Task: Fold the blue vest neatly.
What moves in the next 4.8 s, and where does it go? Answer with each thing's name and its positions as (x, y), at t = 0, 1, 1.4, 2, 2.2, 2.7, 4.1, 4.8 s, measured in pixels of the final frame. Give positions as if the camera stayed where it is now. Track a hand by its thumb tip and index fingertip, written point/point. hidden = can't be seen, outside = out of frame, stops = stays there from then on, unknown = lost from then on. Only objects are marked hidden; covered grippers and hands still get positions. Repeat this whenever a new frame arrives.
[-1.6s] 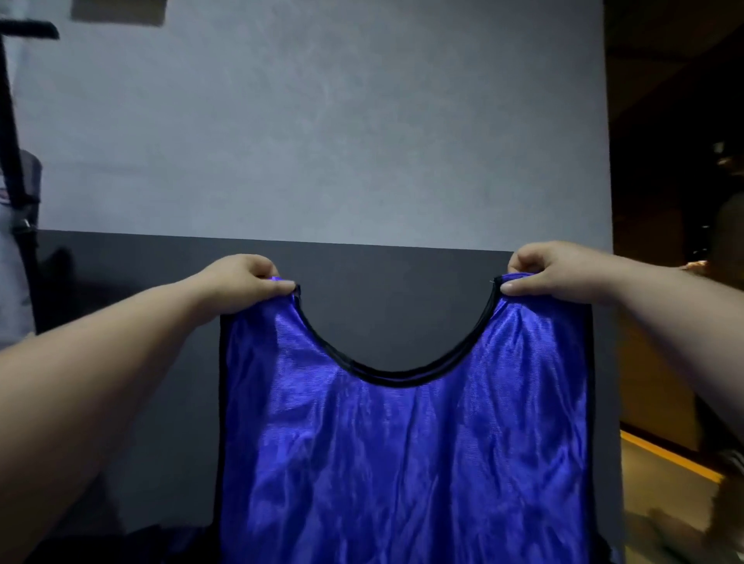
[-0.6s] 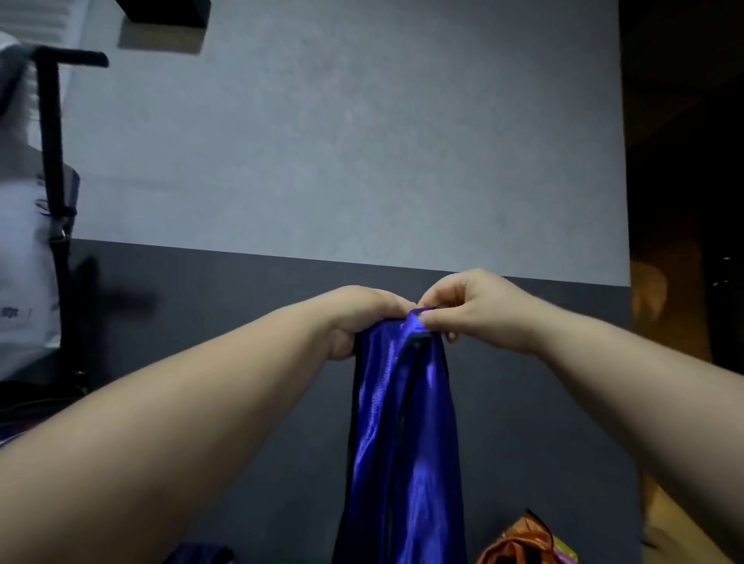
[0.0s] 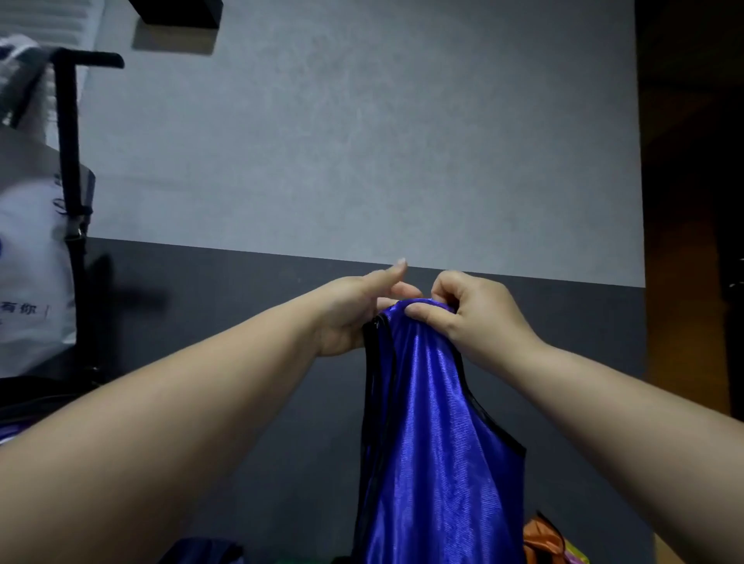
blue satin vest with black trim: (439, 465) (453, 467) (475, 476) (453, 503) (467, 510) (527, 469) (548, 486) (551, 476)
left hand: (412, 265)/(422, 303) (437, 340)/(447, 344) (429, 338)/(429, 347) (453, 354)/(459, 369) (457, 353)/(463, 369) (489, 396)/(485, 354) (481, 431)/(511, 416) (492, 465)/(502, 458)
right hand: (405, 304)/(444, 315) (433, 307)/(440, 315) (453, 326)/(462, 329) (436, 307)/(450, 345) (425, 303)/(442, 343) (462, 245)/(501, 269) (482, 215)/(521, 238) (488, 232)/(535, 251)

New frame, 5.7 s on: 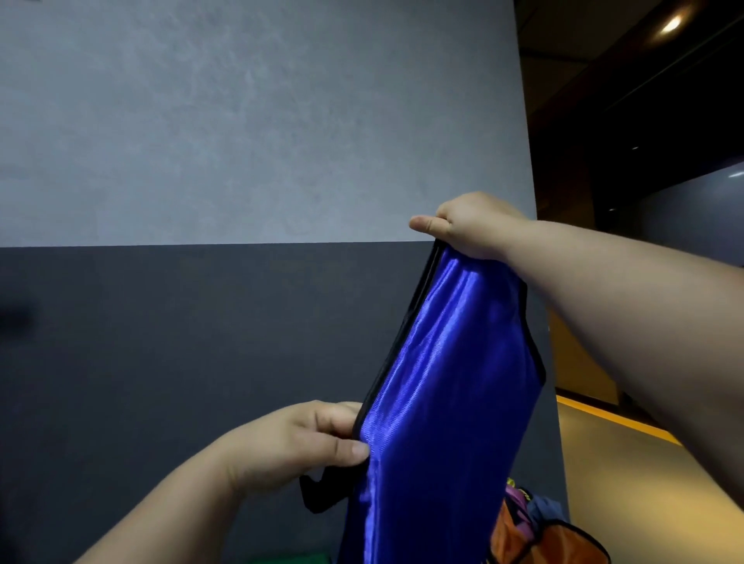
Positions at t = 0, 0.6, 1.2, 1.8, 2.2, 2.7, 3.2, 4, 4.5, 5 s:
blue satin vest with black trim: (444, 430) (408, 432) (393, 425) (407, 437) (388, 437) (373, 497) (377, 502) (329, 500) (366, 550) outside
left hand: (370, 453)/(381, 459) (345, 437)/(339, 432) (328, 390)/(320, 396) (350, 424)/(330, 428) (329, 378)/(335, 392) (358, 383)/(356, 397) (363, 398)/(350, 401) (332, 447)/(325, 420) (331, 541)/(317, 523) outside
right hand: (407, 219)/(454, 241) (412, 223)/(458, 240) (427, 219)/(463, 244) (428, 225)/(470, 244) (452, 249)/(488, 276) (355, 383)/(362, 383) (353, 387)/(363, 409) (332, 370)/(334, 379) (395, 472)/(396, 483) outside

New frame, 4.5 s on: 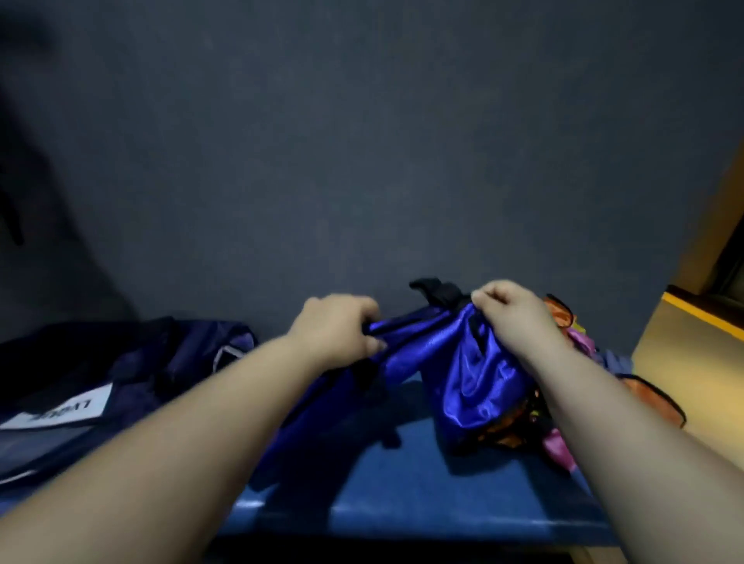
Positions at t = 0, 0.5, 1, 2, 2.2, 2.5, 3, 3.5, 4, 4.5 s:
blue satin vest with black trim: (424, 355) (436, 451) (435, 456) (441, 450) (440, 452) stops
left hand: (389, 339)/(375, 320) (373, 458)/(373, 431) (372, 451)/(368, 453) (391, 496)/(374, 472) (372, 469)/(371, 466) (358, 456)/(364, 450) (379, 472)/(359, 456) (357, 413)/(356, 423) (341, 420)/(351, 437) (372, 450)/(369, 432)
right hand: (471, 292)/(471, 303) (530, 400)/(529, 412) stops

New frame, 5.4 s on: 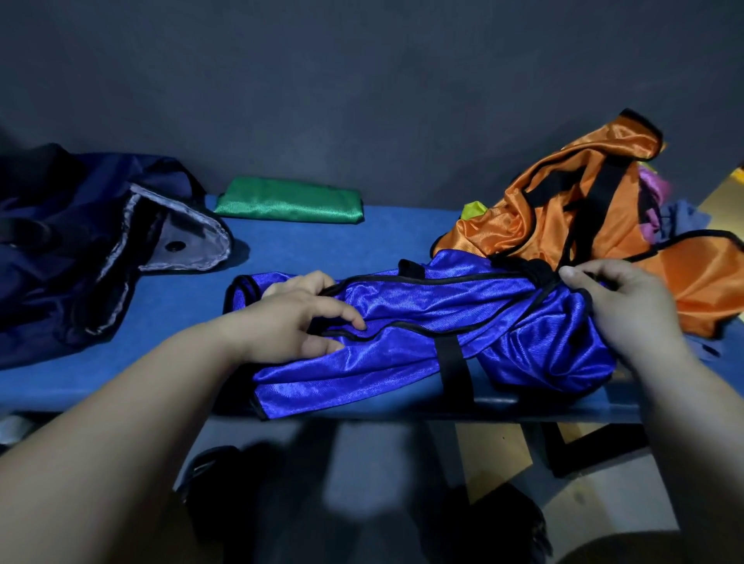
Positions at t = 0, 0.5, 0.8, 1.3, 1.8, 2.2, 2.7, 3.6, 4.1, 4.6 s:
blue satin vest with black trim: (430, 329) (428, 329) (416, 323) (428, 326) (432, 317) (438, 311) stops
left hand: (344, 353)/(369, 327) (345, 307)/(319, 313) (293, 258)/(297, 258) (329, 361)/(324, 337) (338, 327)/(312, 340) (322, 317)/(316, 311) (344, 344)/(323, 326) (318, 322)/(322, 321) (333, 353)/(321, 336) (326, 356)/(308, 338)

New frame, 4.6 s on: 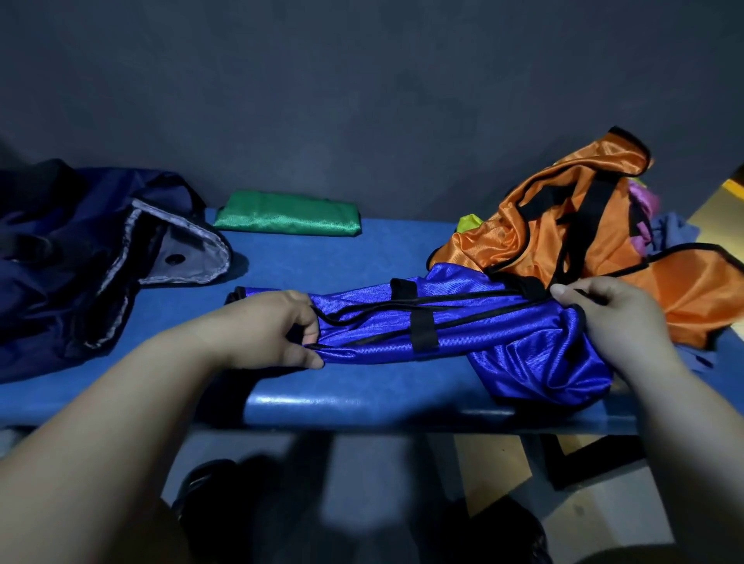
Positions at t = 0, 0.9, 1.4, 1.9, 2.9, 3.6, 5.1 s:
blue satin vest with black trim: (436, 323) (434, 331) (410, 289) (329, 338) (388, 348) (375, 345) (313, 338)
left hand: (324, 369)/(306, 351) (310, 318)/(304, 331) (185, 205)/(189, 198) (147, 231)/(148, 234) (398, 358)/(397, 292) (513, 361)/(506, 290) (407, 303)/(419, 260)
right hand: (551, 285)/(553, 296) (556, 283)/(556, 293) (567, 252)/(568, 264) (450, 251)/(461, 252) (647, 256)/(668, 215) (634, 283)/(657, 302) (500, 381)/(489, 319)

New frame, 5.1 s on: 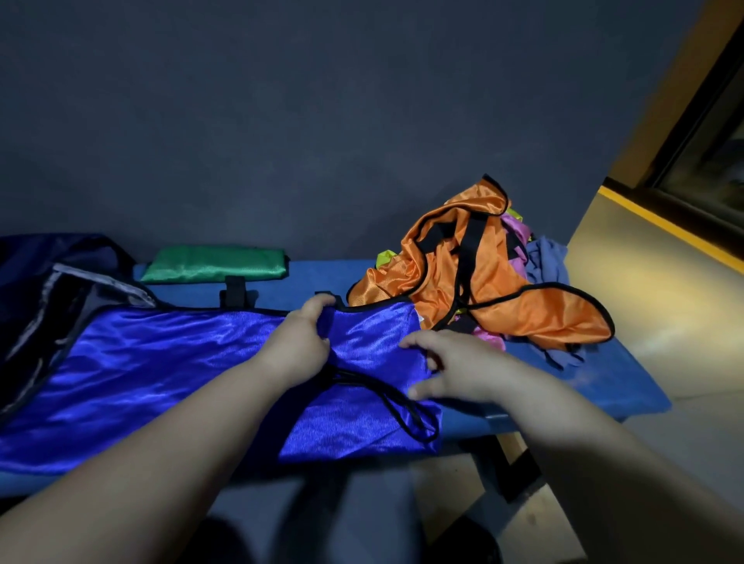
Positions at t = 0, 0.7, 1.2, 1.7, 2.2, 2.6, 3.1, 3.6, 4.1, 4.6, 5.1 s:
blue satin vest with black trim: (232, 378) (231, 376) (232, 374) (236, 376) (230, 381) (180, 406) (187, 399) (209, 395) (274, 374) (267, 375) (244, 365)
left hand: (324, 336)/(334, 296) (406, 344)/(413, 309) (379, 330)/(382, 289) (339, 364)/(330, 325) (233, 315)/(244, 324) (132, 302)/(164, 324) (130, 373)/(137, 327) (166, 369)/(149, 334) (250, 341)/(248, 302) (252, 367)/(250, 323) (221, 402)/(252, 337)
right hand: (405, 396)/(398, 342) (413, 358)/(438, 364) (399, 347)/(426, 357) (393, 334)/(402, 333) (310, 284)/(319, 284) (153, 326)/(169, 305) (210, 300)/(208, 292) (241, 319)/(243, 304) (346, 329)/(354, 313) (296, 361)/(315, 316) (341, 329)/(353, 337)

